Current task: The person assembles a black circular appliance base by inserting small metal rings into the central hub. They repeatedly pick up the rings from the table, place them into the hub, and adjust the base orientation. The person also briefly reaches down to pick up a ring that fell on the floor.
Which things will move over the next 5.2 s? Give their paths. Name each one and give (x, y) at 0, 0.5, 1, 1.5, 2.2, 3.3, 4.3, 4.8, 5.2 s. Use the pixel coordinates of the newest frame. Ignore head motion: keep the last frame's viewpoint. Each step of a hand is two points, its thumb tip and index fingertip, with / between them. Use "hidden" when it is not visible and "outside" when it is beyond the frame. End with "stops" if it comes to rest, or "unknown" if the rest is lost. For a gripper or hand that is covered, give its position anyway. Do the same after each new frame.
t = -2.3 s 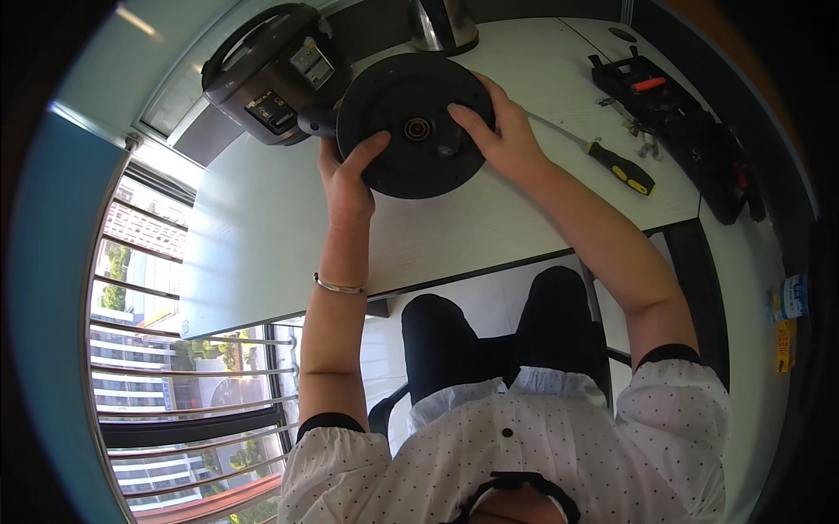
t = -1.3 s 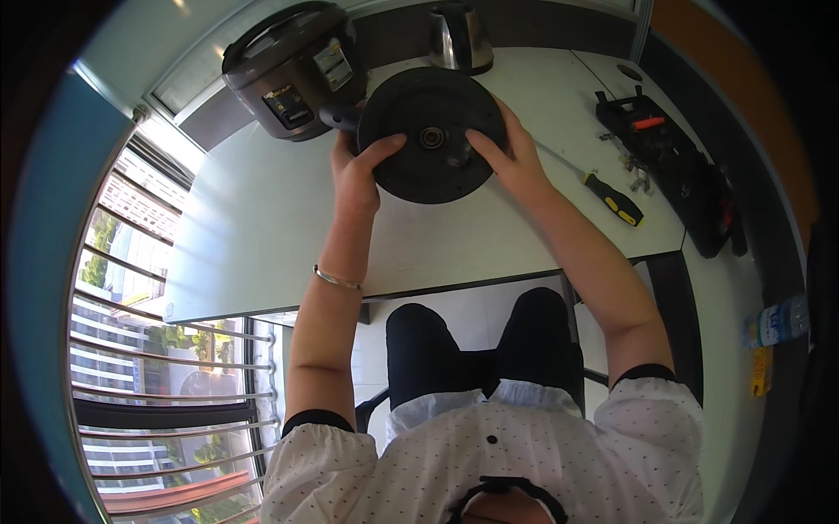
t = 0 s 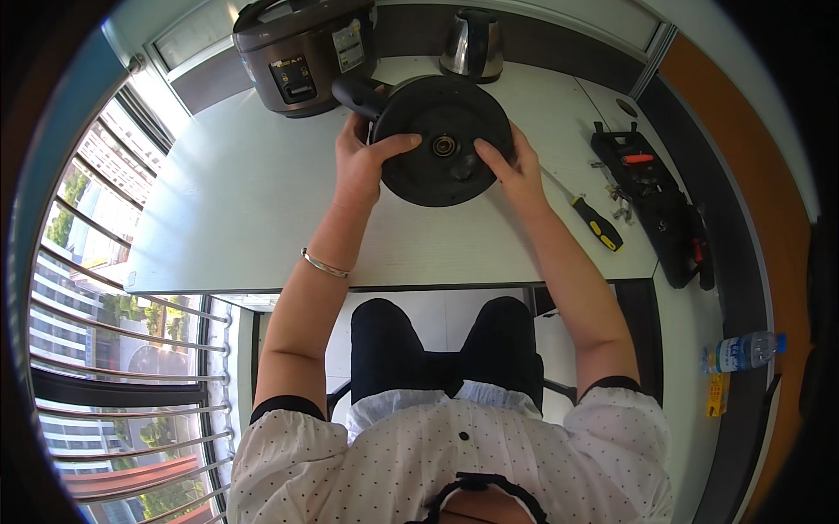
left hand: (415, 137)/(388, 95) (399, 129)/(379, 95) (393, 132)/(376, 99) (394, 133)/(375, 99) (401, 135)/(377, 97) stops

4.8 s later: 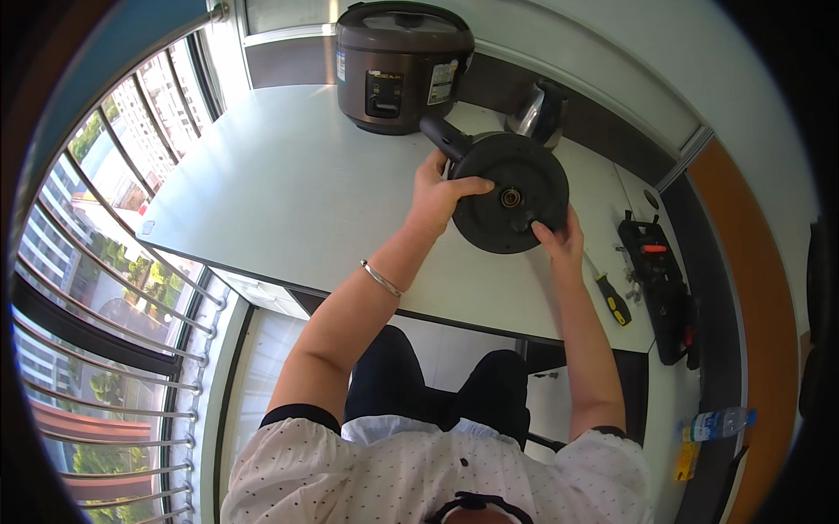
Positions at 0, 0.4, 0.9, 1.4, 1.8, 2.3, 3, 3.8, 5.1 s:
steel electric kettle with black round base: (509, 194) (507, 196) (497, 188) (492, 185) (492, 185) (492, 185) (503, 188) (502, 187) (488, 184)
left hand: (488, 184)/(473, 154) (488, 185)/(472, 149) (475, 178)/(462, 147) (469, 174)/(457, 142) (470, 175)/(458, 143) (470, 176)/(457, 142) (481, 178)/(467, 150) (478, 176)/(461, 147) (467, 170)/(455, 145)
right hand: (533, 225)/(553, 191) (530, 225)/(549, 190) (526, 223)/(549, 187) (525, 224)/(547, 186) (523, 225)/(547, 187) (522, 224)/(544, 187) (555, 213)/(555, 193) (614, 245)/(612, 237) (597, 284)/(603, 277)

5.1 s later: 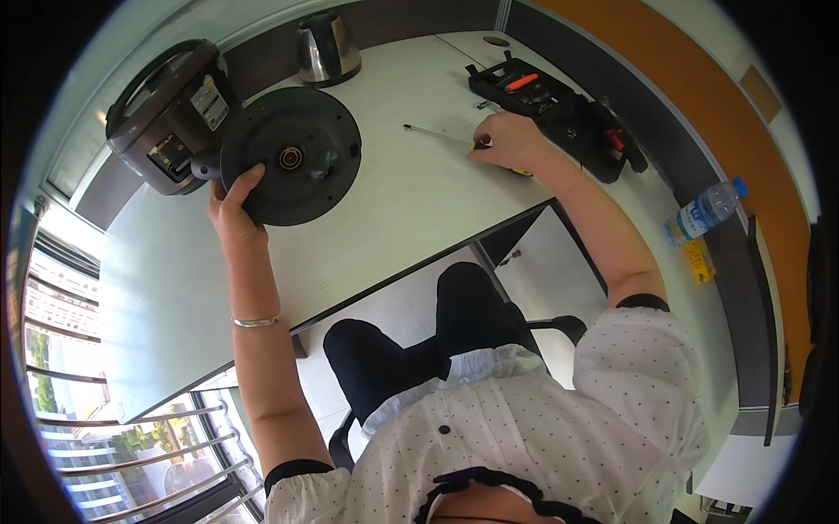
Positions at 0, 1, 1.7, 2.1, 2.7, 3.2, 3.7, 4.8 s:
steel electric kettle with black round base: (291, 157) (287, 156) (286, 155) (267, 157) (248, 161) (245, 165) (247, 165) (252, 162)
black and yellow screwdriver: (477, 147) (510, 124) (522, 120) (466, 148) (454, 155) stops
left hand: (257, 167)/(241, 151) (253, 166)/(239, 150) (251, 167)/(240, 148) (235, 170)/(229, 149) (220, 177)/(220, 160) stops
right hand: (480, 154)/(483, 143) (509, 130)/(502, 117) (520, 125)/(511, 115) (468, 158)/(462, 147) (457, 165)/(455, 154) (383, 147)/(381, 142) (371, 143)/(369, 140) (480, 130)/(475, 127)

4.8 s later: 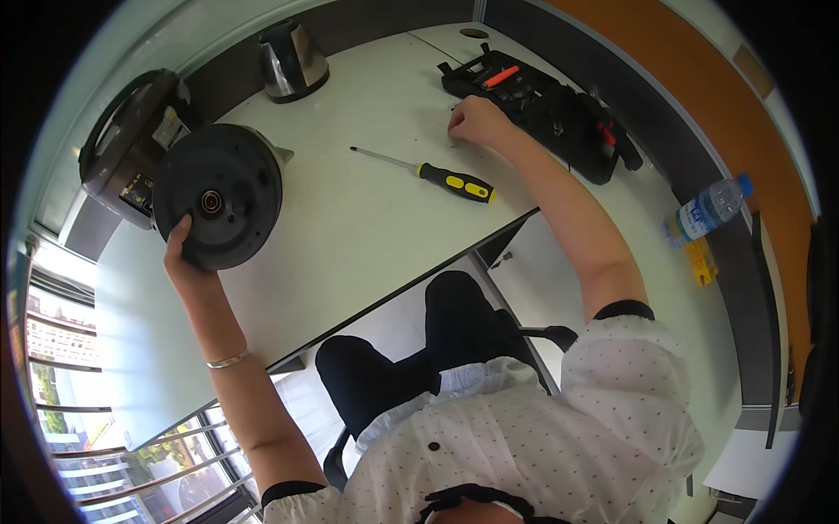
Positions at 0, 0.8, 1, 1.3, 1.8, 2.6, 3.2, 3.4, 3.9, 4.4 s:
steel electric kettle with black round base: (216, 198) (218, 196) (219, 196) (220, 196) (220, 195) (225, 198) (234, 192) stops
black and yellow screwdriver: (427, 172) (427, 172) (427, 172) (427, 172) (427, 172) (406, 182) (397, 181) stops
left hand: (185, 219)/(187, 201) (185, 219)/(184, 198) (185, 218)/(184, 197) (186, 218)/(184, 196) (185, 219)/(185, 197) (196, 217)/(189, 193) stops
right hand: (456, 134)/(451, 130) (490, 124)/(494, 118) (485, 123)/(489, 117) (469, 125)/(470, 119) (478, 154)/(479, 149) (436, 190)/(439, 170) (457, 161)/(457, 145) (476, 149)/(472, 141) (465, 145)/(461, 142) (486, 116)/(487, 111)

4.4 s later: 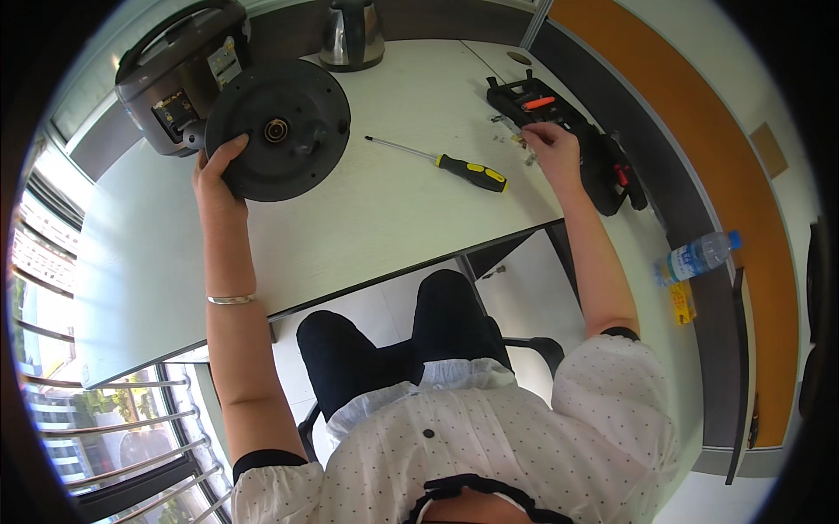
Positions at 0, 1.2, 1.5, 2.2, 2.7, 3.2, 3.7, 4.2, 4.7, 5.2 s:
small silver screw: (522, 130) (311, 106) (311, 106) (314, 108) (312, 111) (317, 108) (312, 109) stops
left hand: (238, 138)/(234, 121) (255, 136)/(241, 123) stops
right hand: (522, 133)/(523, 129) (321, 109)/(320, 103) (322, 110)/(321, 105) (324, 111)/(335, 97) (321, 115)/(324, 107) (322, 114)/(337, 96) (326, 117)/(325, 105) (322, 111)/(319, 103) stops

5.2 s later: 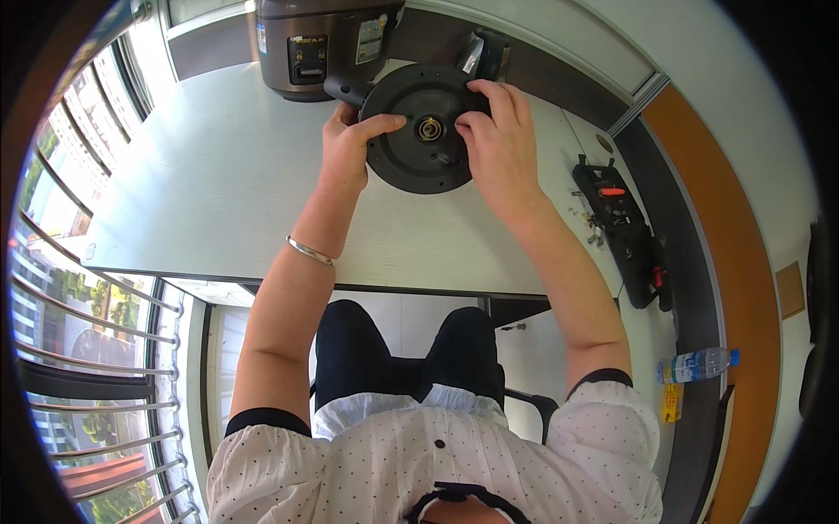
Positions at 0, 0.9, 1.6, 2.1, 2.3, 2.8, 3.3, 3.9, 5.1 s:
steel electric kettle with black round base: (427, 128) (431, 129) (436, 143) (436, 148) (432, 146) (419, 143) (404, 141) stops
small silver screw: (455, 123) (458, 125) (464, 148) (470, 161) (474, 169) hidden hidden hidden hidden
left hand: (399, 119)/(384, 99) (401, 120)/(386, 99) (416, 137)/(390, 91) (419, 143)/(389, 92) (413, 140)/(382, 91) (400, 135)/(376, 93) (390, 137)/(370, 106) (398, 141)/(371, 102) (391, 159)/(354, 124)
right hand: (467, 126)/(468, 123) (472, 132)/(476, 126) (476, 158)/(478, 149) (477, 167)/(480, 164) (479, 177)/(483, 174) (489, 178)/(495, 173) (601, 261)/(600, 259) (569, 278)/(568, 270) (557, 278)/(558, 274)

